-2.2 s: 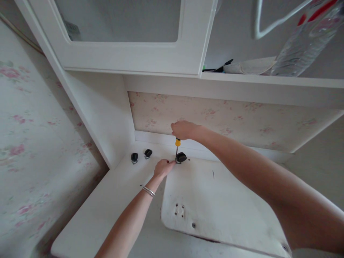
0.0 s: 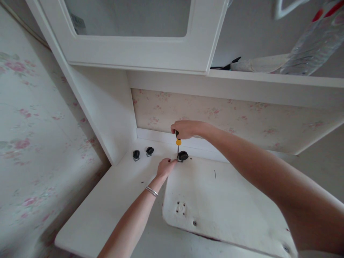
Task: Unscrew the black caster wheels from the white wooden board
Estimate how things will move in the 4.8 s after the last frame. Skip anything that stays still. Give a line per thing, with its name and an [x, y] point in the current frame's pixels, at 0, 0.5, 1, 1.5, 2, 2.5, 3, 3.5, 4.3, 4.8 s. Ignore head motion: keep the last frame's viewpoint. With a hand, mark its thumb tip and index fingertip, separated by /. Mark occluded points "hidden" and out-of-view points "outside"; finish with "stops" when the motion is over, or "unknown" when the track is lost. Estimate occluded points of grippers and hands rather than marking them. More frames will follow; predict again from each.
yellow and black screwdriver: [178, 141] [177, 143] [176, 142] [176, 138] [187, 133] [219, 157] [214, 164] [209, 158] [199, 147] [198, 147]
left hand: [176, 160]/[173, 167] [176, 160]/[173, 166] [176, 161]/[173, 167] [176, 160]/[173, 167] [173, 157]/[173, 154] [177, 157]/[179, 158] [174, 153]/[175, 153] [153, 174]/[155, 174] [189, 172]/[189, 174] [189, 170]/[187, 168]
right hand: [178, 138]/[174, 135] [174, 139]/[170, 135] [168, 136]/[170, 130] [179, 133]/[173, 135] [199, 131]/[192, 129] [227, 161]/[230, 157] [221, 166]/[222, 163] [215, 158]/[215, 155] [202, 144]/[201, 140] [202, 142]/[200, 139]

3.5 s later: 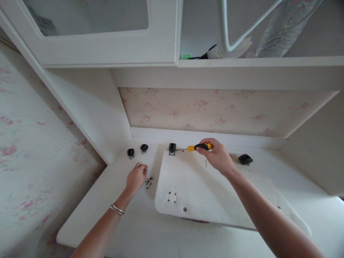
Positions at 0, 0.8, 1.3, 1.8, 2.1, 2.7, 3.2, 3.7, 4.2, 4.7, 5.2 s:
yellow and black screwdriver: [194, 148] [185, 139] [184, 139] [184, 139] [181, 137] stops
left hand: [146, 169]/[148, 169] [178, 164]/[179, 166] [179, 162]/[177, 160] stops
right hand: [199, 148]/[200, 144] [187, 135]/[186, 132] [187, 133]/[186, 131] [187, 134]/[185, 132] [181, 129]/[182, 128] [176, 127]/[181, 126] [184, 132]/[179, 130] [176, 124]/[180, 123] [174, 125]/[179, 123] [175, 126]/[181, 124] [177, 128]/[181, 125]

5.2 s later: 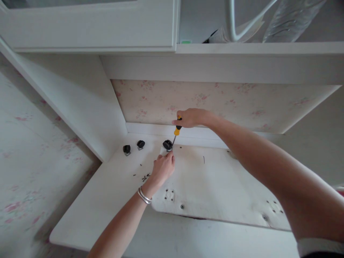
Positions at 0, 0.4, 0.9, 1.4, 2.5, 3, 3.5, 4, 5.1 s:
yellow and black screwdriver: [177, 131] [176, 132] [178, 132] [177, 131] [177, 132] [178, 133] [179, 133] [191, 133] [191, 190]
left hand: [174, 158]/[173, 157] [173, 158]/[173, 157] [173, 158]/[173, 156] [174, 159]/[173, 157] [173, 158]/[173, 156] [174, 158]/[173, 155] [173, 158]/[173, 156] [174, 159]/[173, 157] [160, 164]/[163, 166]
right hand: [175, 124]/[178, 121] [173, 128]/[172, 123] [171, 120]/[173, 117] [174, 122]/[176, 122] [174, 125]/[176, 122] [179, 132]/[171, 124] [182, 130]/[177, 126] [200, 133]/[194, 129] [203, 199]/[200, 198]

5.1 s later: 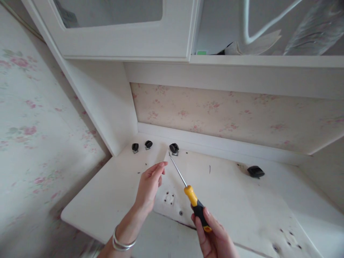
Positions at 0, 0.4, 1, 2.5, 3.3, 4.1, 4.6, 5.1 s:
yellow and black screwdriver: [191, 196] [185, 200] [184, 201] [220, 199] [225, 203] hidden hidden hidden
black caster wheel: [174, 149] [174, 149] [174, 149] [176, 148] [177, 145] [168, 141] [157, 146] [158, 147]
small dark screw: [170, 153] [161, 161] [144, 163] hidden hidden hidden hidden hidden
left hand: [164, 164]/[167, 167] [161, 164]/[164, 169] [144, 167]/[145, 168] [183, 163]/[180, 157] [183, 155]/[179, 151] [172, 148]/[170, 145] [159, 153]/[158, 151] [160, 155]/[159, 153]
right hand: [203, 207]/[200, 206] [197, 213]/[194, 209] [197, 215]/[195, 210] [236, 216]/[230, 207] [244, 223]/[236, 211] unknown

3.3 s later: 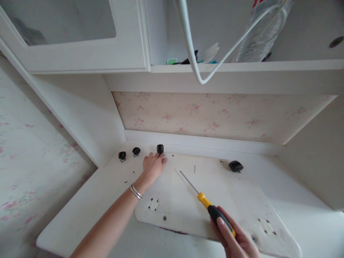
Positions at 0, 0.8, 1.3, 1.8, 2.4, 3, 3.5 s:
yellow and black screwdriver: [205, 201] hidden hidden hidden [275, 178] [257, 157] [255, 163]
black caster wheel: [160, 149] [152, 146] [143, 152] [144, 153] stops
left hand: [166, 159]/[164, 155] [156, 152]/[155, 150] [146, 159]/[145, 157] [147, 161]/[146, 159] [141, 180]/[140, 172] [141, 181]/[140, 179] [139, 186]/[139, 184]

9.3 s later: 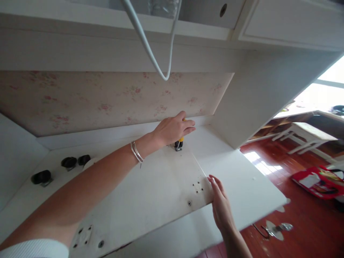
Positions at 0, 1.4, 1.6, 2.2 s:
yellow and black screwdriver: [181, 139] [176, 141] [174, 140] [185, 132]
left hand: [193, 129]/[191, 126] [182, 133]/[184, 132] [171, 136]/[181, 135] [193, 135]/[189, 128]
right hand: [212, 179]/[208, 176] [206, 183]/[206, 179] stops

